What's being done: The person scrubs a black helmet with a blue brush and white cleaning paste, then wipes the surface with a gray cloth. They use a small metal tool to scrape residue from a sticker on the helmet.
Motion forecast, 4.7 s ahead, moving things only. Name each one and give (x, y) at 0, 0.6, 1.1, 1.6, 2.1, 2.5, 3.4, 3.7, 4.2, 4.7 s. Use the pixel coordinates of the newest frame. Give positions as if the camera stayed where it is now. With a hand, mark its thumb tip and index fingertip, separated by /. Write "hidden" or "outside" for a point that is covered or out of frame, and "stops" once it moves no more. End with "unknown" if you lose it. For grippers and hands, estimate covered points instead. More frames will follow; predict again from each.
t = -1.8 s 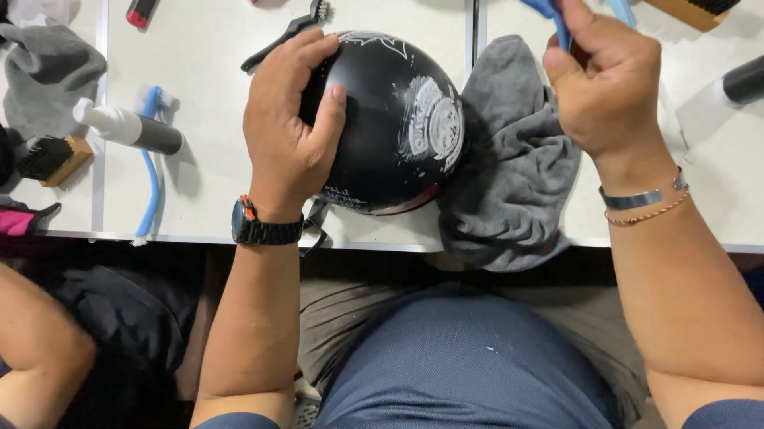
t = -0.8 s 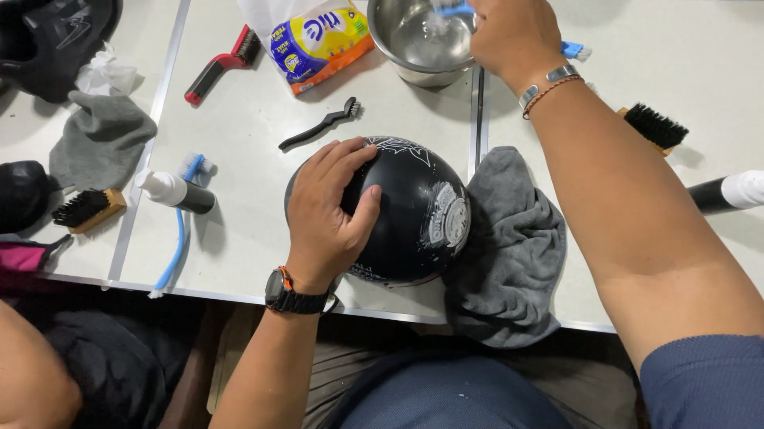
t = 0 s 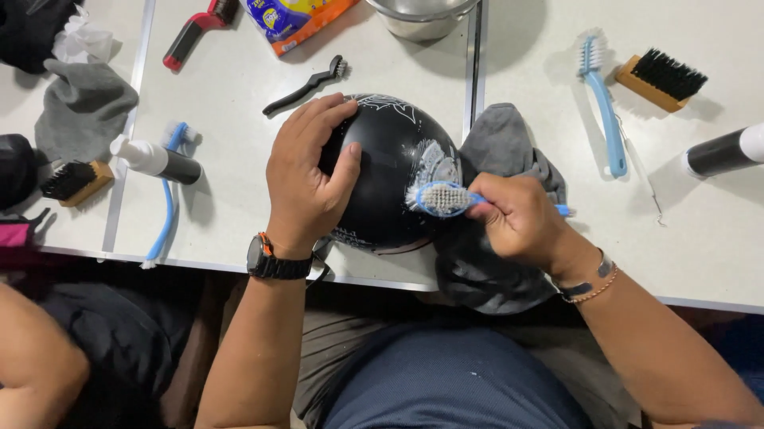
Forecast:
blue scrub brush with white bristles: (473, 199) (489, 160) (488, 165) (482, 184) (490, 184) (502, 161) (483, 163) (489, 142) stops
right hand: (461, 203)/(474, 214) (490, 167)/(497, 184) (489, 171)/(498, 195) (489, 191)/(491, 206) (498, 196)/(494, 206) (498, 164)/(523, 186) (501, 170)/(500, 192) (483, 145)/(503, 168) (486, 146)/(502, 171) (490, 149)/(511, 167)

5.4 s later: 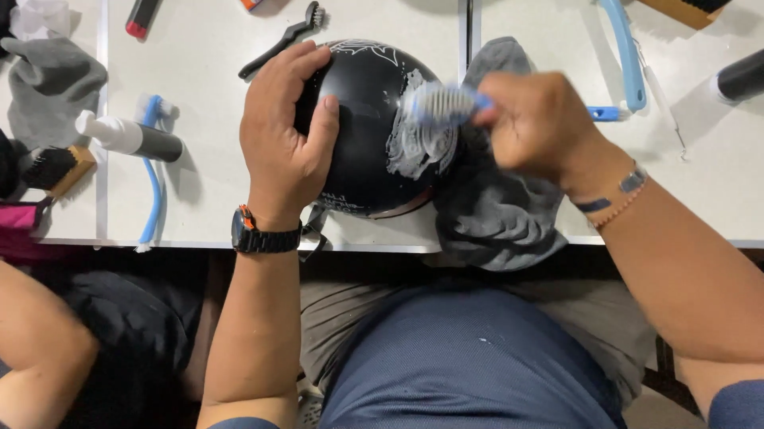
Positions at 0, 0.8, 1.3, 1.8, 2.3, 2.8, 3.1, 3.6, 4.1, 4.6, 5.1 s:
blue scrub brush with white bristles: (480, 104) (490, 86) (483, 110) (481, 120) (472, 132) (465, 152) (460, 161) (490, 119) (490, 103) (476, 144) (468, 164)
right hand: (507, 114)/(503, 136) (482, 94)/(515, 114) (502, 119)/(494, 135) (497, 128)/(494, 148) (482, 139)/(491, 158) (460, 156)/(491, 166) (457, 162)/(493, 179) (484, 124)/(495, 144) (480, 105)/(494, 120) (463, 145)/(488, 164) (458, 163)/(484, 179)

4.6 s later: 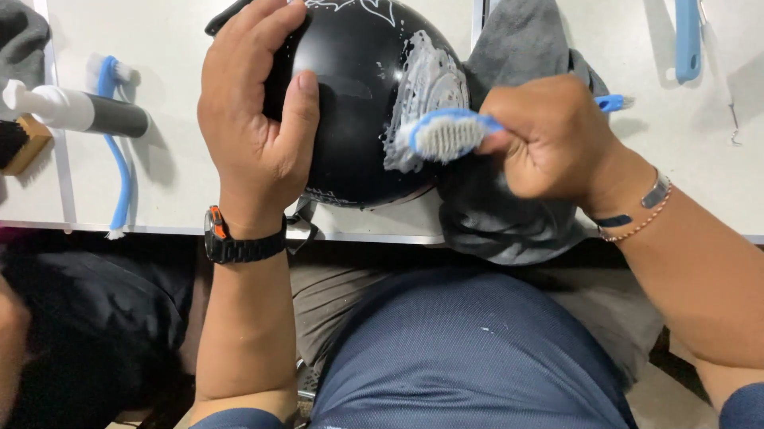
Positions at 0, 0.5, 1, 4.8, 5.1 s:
blue scrub brush with white bristles: (489, 125) (479, 149) (501, 117) (511, 92) (509, 88)
left hand: (305, 70)/(301, 14) (301, 70)/(298, 20) (302, 69)/(294, 34) unknown
right hand: (474, 126)/(502, 149) (468, 148)/(497, 167) (493, 117)/(503, 135) (507, 104)/(497, 110) unknown

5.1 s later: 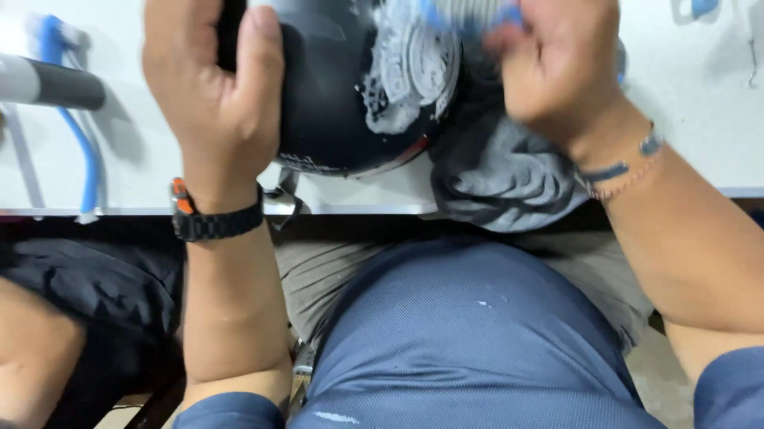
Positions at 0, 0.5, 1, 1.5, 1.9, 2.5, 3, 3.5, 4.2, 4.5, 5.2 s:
blue scrub brush with white bristles: (500, 35) (495, 26) (492, 25) (475, 31) (467, 46) (489, 27) (487, 45) (494, 39) (504, 32) outside (446, 92)
black helmet with white markings: hidden (335, 56) (339, 56) (335, 57) (333, 54) (335, 57) (333, 61) (332, 59) (324, 28) (345, 43) (341, 55)

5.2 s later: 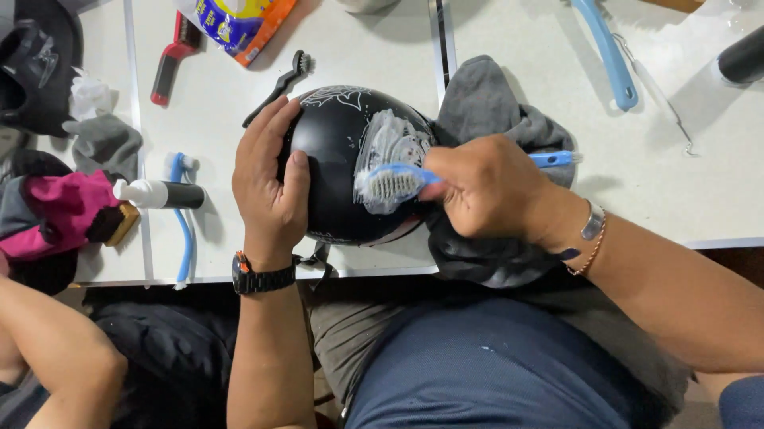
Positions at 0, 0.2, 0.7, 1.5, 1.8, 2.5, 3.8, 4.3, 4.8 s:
blue scrub brush with white bristles: (430, 179) (443, 145) (444, 150) (456, 181) (450, 176) (452, 172) (455, 176) (459, 180) (464, 143)
black helmet with white markings: (349, 166) (353, 172) (349, 173) (341, 178) (343, 178) (343, 187) (342, 185) (340, 190) (337, 189)
left hand: (299, 150)/(297, 102) (300, 152)/(298, 104) (301, 151)/(298, 108) (301, 155)/(297, 111) (300, 154)/(295, 111) (302, 155)/(298, 112) (301, 155)/(296, 116) (294, 158)/(297, 139) (296, 160)/(293, 140)
right hand: (424, 169)/(449, 177) (420, 156)/(460, 158) (444, 152)/(462, 167) (467, 173)/(475, 187) (452, 172)/(472, 186) (467, 164)/(469, 178) (452, 178)/(478, 187) (453, 187)/(476, 200) (465, 156)/(470, 169)

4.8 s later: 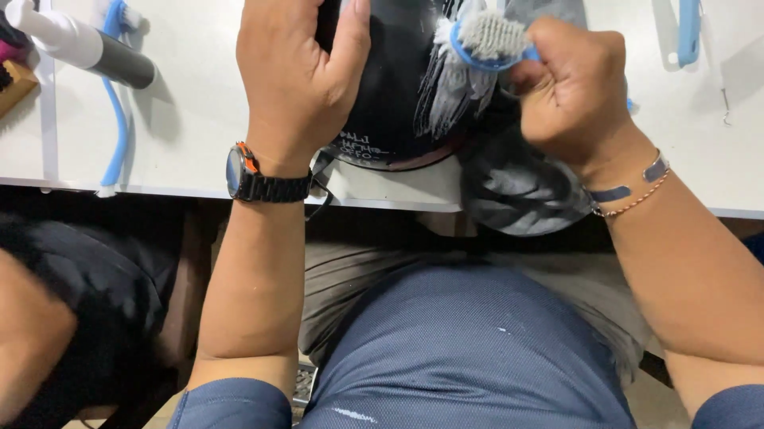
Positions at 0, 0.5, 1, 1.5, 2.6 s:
blue scrub brush with white bristles: (529, 54) (504, 104) (532, 40) (502, 101) (522, 61)
right hand: (524, 71)/(527, 87) (500, 93)/(515, 112) (514, 60)/(517, 76) (493, 97)/(506, 113) (511, 68)/(525, 91)

